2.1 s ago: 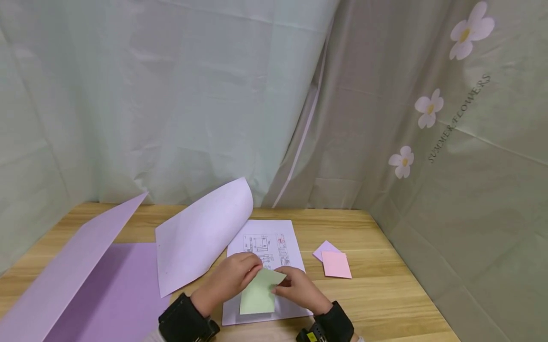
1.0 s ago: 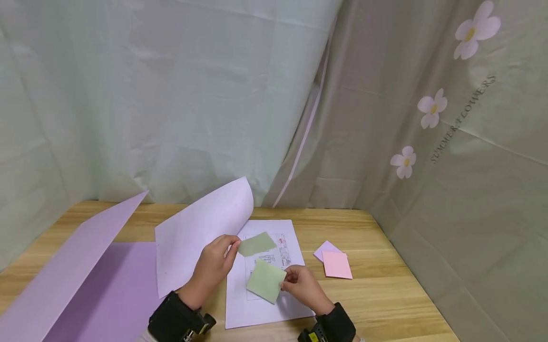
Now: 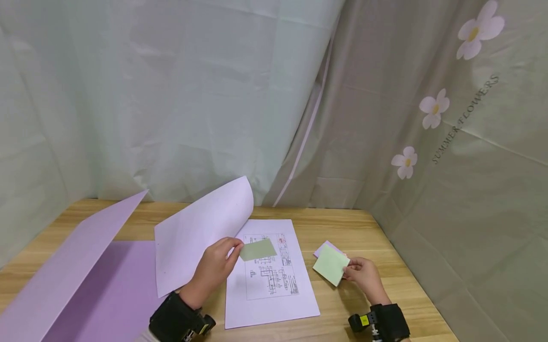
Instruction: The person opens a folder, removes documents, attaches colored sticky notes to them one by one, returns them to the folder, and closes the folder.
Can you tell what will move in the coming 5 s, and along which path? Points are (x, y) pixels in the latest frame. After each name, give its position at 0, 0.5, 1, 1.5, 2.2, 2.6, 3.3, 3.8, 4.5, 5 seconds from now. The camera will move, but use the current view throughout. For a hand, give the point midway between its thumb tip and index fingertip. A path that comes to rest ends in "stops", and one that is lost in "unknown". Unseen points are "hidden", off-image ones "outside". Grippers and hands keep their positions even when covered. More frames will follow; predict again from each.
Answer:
single green sticky note: (258, 250) (259, 251) (261, 253) (266, 255) (270, 259) (268, 269) (266, 274) (266, 274) (258, 281) (256, 279)
left hand: (234, 249) (235, 250) (237, 251) (241, 253) (249, 264) (247, 262) (249, 278) (246, 281) stops
right hand: (336, 269) (344, 269) (312, 260) (274, 265) (273, 256) (269, 258) (264, 264) (264, 264) (249, 271) (250, 275)

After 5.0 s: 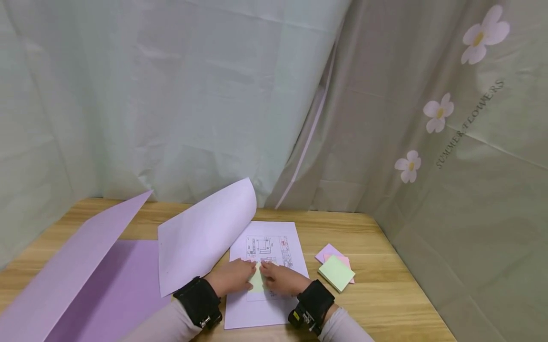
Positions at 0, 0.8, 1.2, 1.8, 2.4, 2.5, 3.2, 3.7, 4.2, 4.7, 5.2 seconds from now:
left hand: (244, 281) (239, 280) (242, 278) (177, 233) (151, 241) (152, 240) (183, 251) (205, 258) (225, 267) (216, 265) (216, 269)
right hand: (251, 276) (263, 276) (263, 276) (293, 267) (303, 270) (304, 269) (304, 271) (301, 271) (300, 271) stops

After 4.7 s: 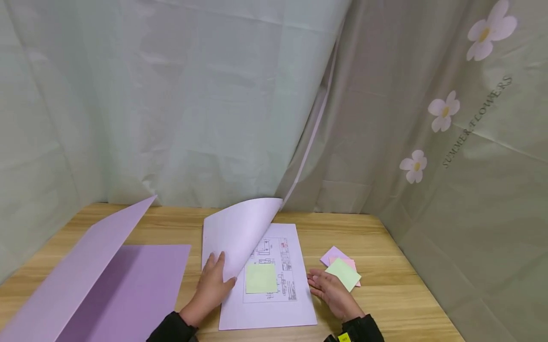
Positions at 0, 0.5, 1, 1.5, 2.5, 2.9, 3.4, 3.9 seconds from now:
left hand: (218, 267) (219, 271) (236, 272) (228, 274) (215, 267) stops

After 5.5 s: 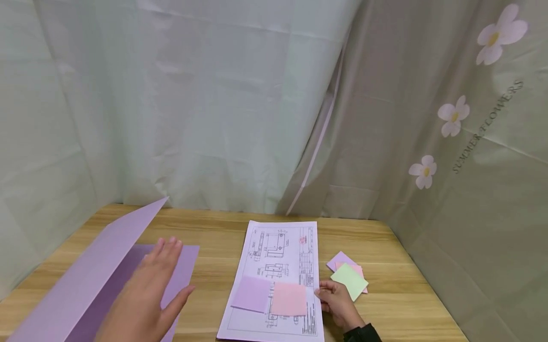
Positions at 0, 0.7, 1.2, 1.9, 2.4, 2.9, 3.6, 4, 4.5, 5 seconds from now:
stapled technical drawing sheets: (277, 277) (279, 275) (279, 275) (279, 275) (277, 276) (276, 277) (269, 282) (257, 286) (255, 283) (254, 282)
purple clip folder: (110, 285) (119, 282) (120, 280) (136, 281) (145, 280) (159, 276) (177, 268) (182, 268) (181, 270) (179, 272)
left hand: (179, 264) (85, 278) (85, 274) (120, 267) (134, 250) (148, 231) (151, 219) (154, 216) (148, 215) (137, 221)
right hand: (304, 291) (305, 287) (305, 287) (305, 287) (305, 287) (303, 287) (295, 290) (284, 294) stops

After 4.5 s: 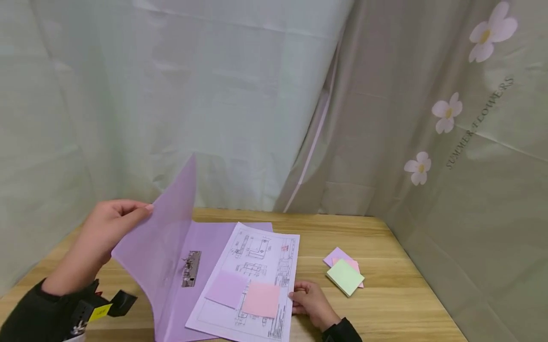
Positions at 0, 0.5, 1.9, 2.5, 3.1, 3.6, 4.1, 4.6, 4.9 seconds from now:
stapled technical drawing sheets: (253, 279) (252, 278) (243, 275) stops
purple clip folder: (180, 266) (177, 268) hidden hidden (166, 279) (168, 279) (169, 277) (174, 276) (175, 275)
left hand: (147, 213) (136, 219) unknown
right hand: (278, 293) (280, 290) (272, 282) (272, 282) (272, 281) (273, 282) (273, 282) (273, 281) (271, 278)

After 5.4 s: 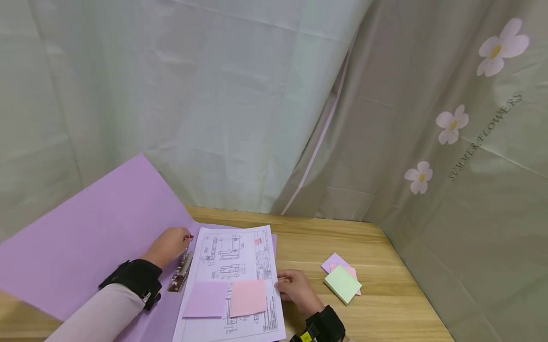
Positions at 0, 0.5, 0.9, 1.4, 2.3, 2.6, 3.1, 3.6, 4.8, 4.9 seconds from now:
stapled technical drawing sheets: (231, 282) (228, 282) (225, 282) (221, 284) stops
left hand: (180, 242) (178, 242) (178, 242) (178, 242) (178, 241) (177, 240) (173, 244) (166, 255) unknown
right hand: (263, 282) (260, 284) (258, 286) (250, 294) (244, 299) (240, 310) (239, 318) (240, 318) stops

